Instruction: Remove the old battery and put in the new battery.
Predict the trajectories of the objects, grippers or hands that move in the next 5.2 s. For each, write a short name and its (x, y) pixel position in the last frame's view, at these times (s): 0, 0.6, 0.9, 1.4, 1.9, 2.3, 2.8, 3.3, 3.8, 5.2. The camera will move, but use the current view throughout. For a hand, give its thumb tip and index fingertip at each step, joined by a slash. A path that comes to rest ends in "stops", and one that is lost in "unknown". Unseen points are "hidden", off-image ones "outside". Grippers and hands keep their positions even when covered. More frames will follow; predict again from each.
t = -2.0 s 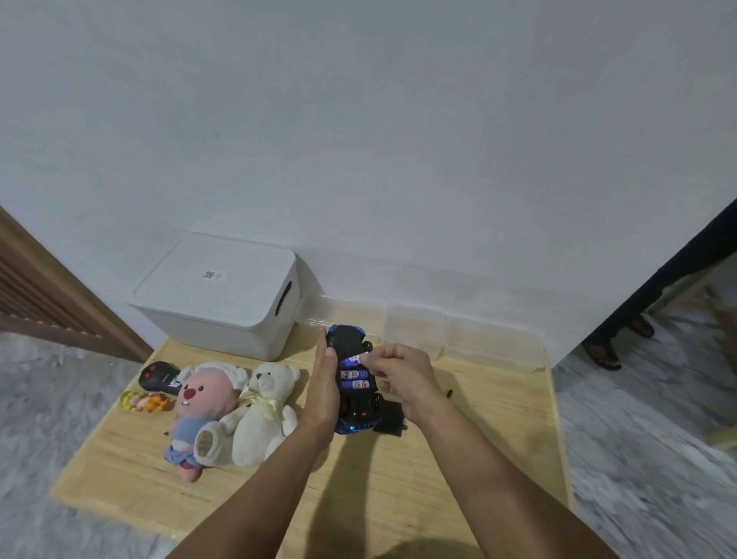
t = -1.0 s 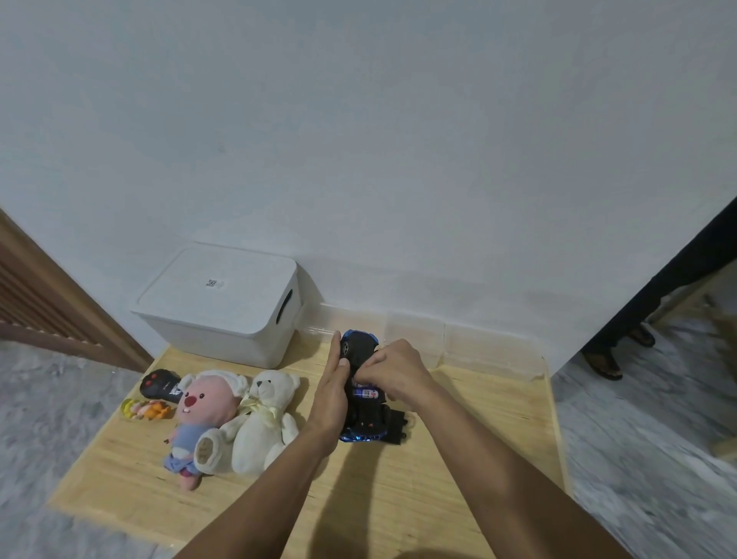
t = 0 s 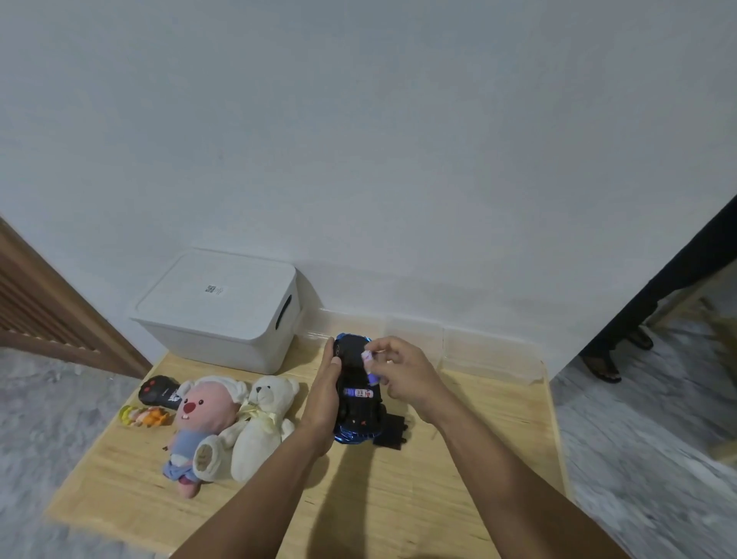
blue toy car: (356, 390) (358, 377) (358, 379) (357, 385) (339, 394) (347, 393) (351, 396) (340, 400) stops
blue and white AA battery: (370, 367) (399, 398) (400, 400) hidden hidden hidden hidden hidden hidden hidden
blue and white AA battery: (358, 393) (363, 385) (365, 385) (372, 379) (413, 383) (433, 391) (437, 396) (449, 390) (483, 389) hidden
left hand: (338, 358)/(347, 335) (347, 348)/(333, 322) (345, 351)/(332, 324) (342, 363)/(330, 331) (347, 378)/(338, 375) (365, 401)/(335, 378) (376, 389)/(350, 370) (412, 363)/(405, 349) (451, 382)/(449, 365) (464, 394)/(459, 350)
right hand: (371, 362)/(364, 356) (385, 386)/(376, 386) (386, 387)/(378, 388) (382, 378)/(384, 374) (409, 375)/(396, 366) (430, 381)/(418, 371) (435, 384)/(427, 371) (443, 369)/(438, 369) (484, 374)/(479, 371) (520, 368)/(540, 361)

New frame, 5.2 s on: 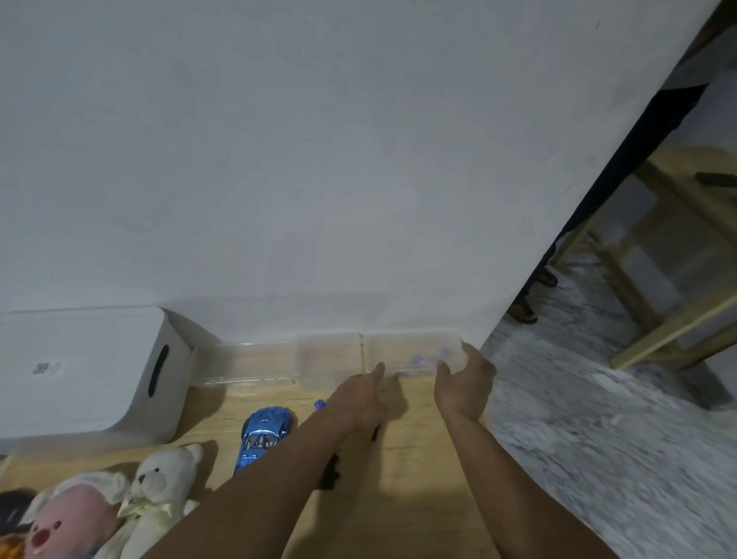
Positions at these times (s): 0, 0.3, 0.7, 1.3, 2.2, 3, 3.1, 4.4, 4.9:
blue toy car: (263, 438) (263, 438) (263, 438) (272, 470) (264, 442) (255, 432) (259, 433) (277, 428) (277, 425)
blue and white AA battery: (339, 414) (339, 414) (339, 414) (339, 414) (337, 411) (342, 404) (337, 403) (251, 420) (250, 421)
left hand: (389, 407)/(379, 357) (392, 407)/(381, 357) (385, 416)/(382, 356) (284, 421)/(286, 410) (270, 453)/(246, 421) (235, 431)/(258, 426) (235, 437)/(258, 431) (231, 420)/(272, 419) (230, 416)/(270, 415)
right hand: (441, 362)/(459, 349) (444, 373)/(441, 363) (444, 379)/(440, 362) (361, 418)/(357, 414) (351, 413)/(347, 396) (347, 410)/(337, 400) (338, 410)/(333, 403) (259, 414)/(267, 412) (263, 412)/(265, 416)

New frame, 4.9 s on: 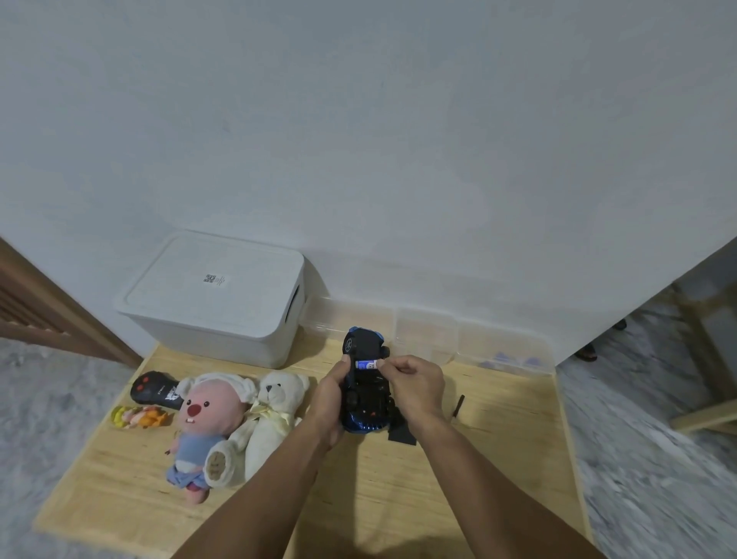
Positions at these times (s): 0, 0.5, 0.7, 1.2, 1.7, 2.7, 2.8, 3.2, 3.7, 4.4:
blue toy car: (366, 380) (348, 381) (333, 358) (316, 349) (316, 348) (328, 358) (330, 359) (337, 368) (345, 369) (350, 367)
blue and white AA battery: (368, 364) (347, 365) (333, 343) (318, 337) (319, 335) (331, 344) (332, 345) (340, 355) (348, 356) hidden
blue and white AA battery: hidden hidden hidden hidden hidden (393, 388) (393, 389) (412, 383) (368, 364) (359, 359)
left hand: (348, 357)/(377, 366) (330, 355)/(359, 365) (316, 332)/(343, 341) (301, 324)/(319, 337) (300, 323)/(318, 333) (314, 331)/(334, 343) (314, 332)/(334, 344) (323, 341)/(344, 355) (331, 344)/(352, 358) (354, 344)/(359, 356)
right hand: (379, 360)/(381, 363) (371, 372)/(356, 359) (383, 364)/(369, 351) (327, 425)/(328, 400) (321, 424)/(316, 407) (375, 396)/(389, 371) (376, 397)/(390, 371) (408, 392)/(406, 363) (377, 360)/(372, 350) (368, 356)/(364, 352)

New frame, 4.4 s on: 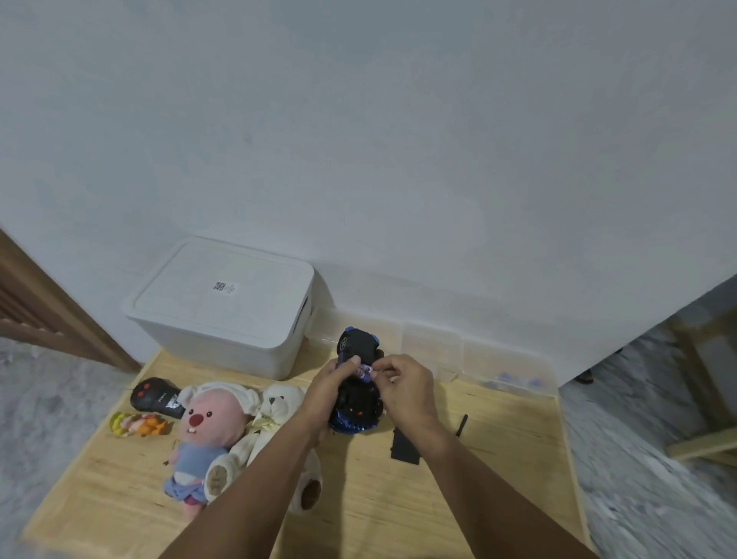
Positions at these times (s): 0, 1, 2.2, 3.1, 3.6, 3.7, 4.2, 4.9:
blue toy car: (357, 382) (363, 387) (338, 376) (345, 368) (346, 364) (348, 366) (345, 376) (349, 388)
blue and white AA battery: hidden (359, 371) (337, 360) (347, 352) (346, 349) (347, 351) (345, 361) (350, 373)
blue and white AA battery: (364, 373) (364, 380) (338, 369) (347, 361) (345, 358) (348, 360) (344, 369) (350, 381)
blue and white AA battery: hidden hidden (373, 363) (347, 369) (346, 366) (348, 369) (344, 378) (350, 390)
left hand: (363, 359)/(366, 370) (359, 374)/(363, 375) (321, 358)/(346, 361) (330, 352)/(346, 356) (330, 346)/(350, 350) (334, 347)/(354, 352) (332, 358)/(352, 365) (337, 369)/(349, 375)
right hand: (375, 372)/(372, 367) (375, 363)/(381, 375) (379, 364)/(374, 359) (370, 376)/(359, 359) (356, 378)/(360, 345) (353, 372)/(364, 340) (355, 382)/(356, 355) (398, 453)/(410, 425)

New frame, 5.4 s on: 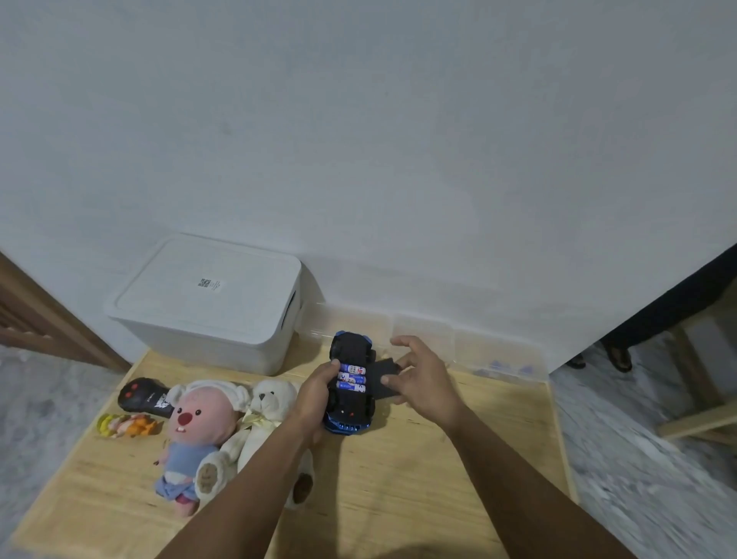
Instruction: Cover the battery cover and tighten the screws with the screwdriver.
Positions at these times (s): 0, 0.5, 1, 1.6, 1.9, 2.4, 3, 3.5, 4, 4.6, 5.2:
blue toy car: (350, 383) (357, 386) (357, 384) (362, 392) (369, 403) (375, 408) (383, 419) (380, 423) (351, 402) (338, 396) (362, 414)
black battery cover: (383, 378) (362, 372) (358, 377) (364, 388) (372, 398) (381, 405) (393, 418) (390, 419) (362, 399) (349, 392) (376, 413)
small black screwdriver: hidden hidden hidden hidden hidden (464, 420) (478, 413) (463, 422) (449, 419) (436, 409) (428, 418)
left hand: (338, 363)/(352, 371) (342, 360)/(365, 373) (341, 357)/(365, 369) (362, 375)/(362, 379) (367, 385)/(367, 392) (376, 389)/(374, 394) (384, 400)/(379, 405) (382, 404)/(376, 406) (350, 385)/(345, 386) (337, 379)/(334, 380) (361, 396)/(356, 399)
right hand: (386, 378)/(387, 348) (373, 365)/(368, 352) (369, 368)/(361, 353) (412, 382)/(400, 376) (456, 412)/(455, 412) (458, 416)/(468, 426) (459, 419)/(458, 423) (451, 423)/(450, 433) (436, 426)/(434, 428) (423, 422)/(418, 414) (424, 410)/(413, 413)

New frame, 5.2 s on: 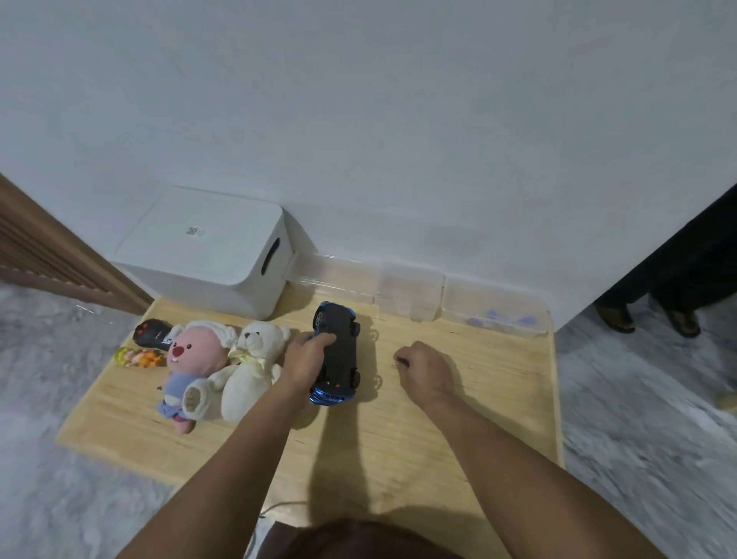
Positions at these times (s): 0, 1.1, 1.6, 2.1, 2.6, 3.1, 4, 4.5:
blue toy car: (335, 354) (361, 339) (365, 334) (367, 329) (368, 328) (368, 334) (363, 337) (363, 338)
black battery cover: (337, 349) (361, 336) (365, 331) (367, 326) (369, 325) (369, 329) stops
small black screwdriver: (402, 361) (388, 314) (391, 316) (392, 317) (417, 292) (401, 277) (389, 284) (383, 284)
left hand: (332, 336)/(331, 340) (353, 325)/(360, 328) (357, 319)/(363, 322) (360, 314)/(366, 315) (358, 312)/(364, 317) (370, 309)/(365, 320) stops
right hand: (405, 356)/(396, 358) (374, 313)/(373, 315) (377, 310)/(372, 307) (382, 312)/(376, 302) (410, 295)/(402, 279) (401, 271)/(409, 260) (384, 288)/(386, 278) (378, 288)/(379, 275)

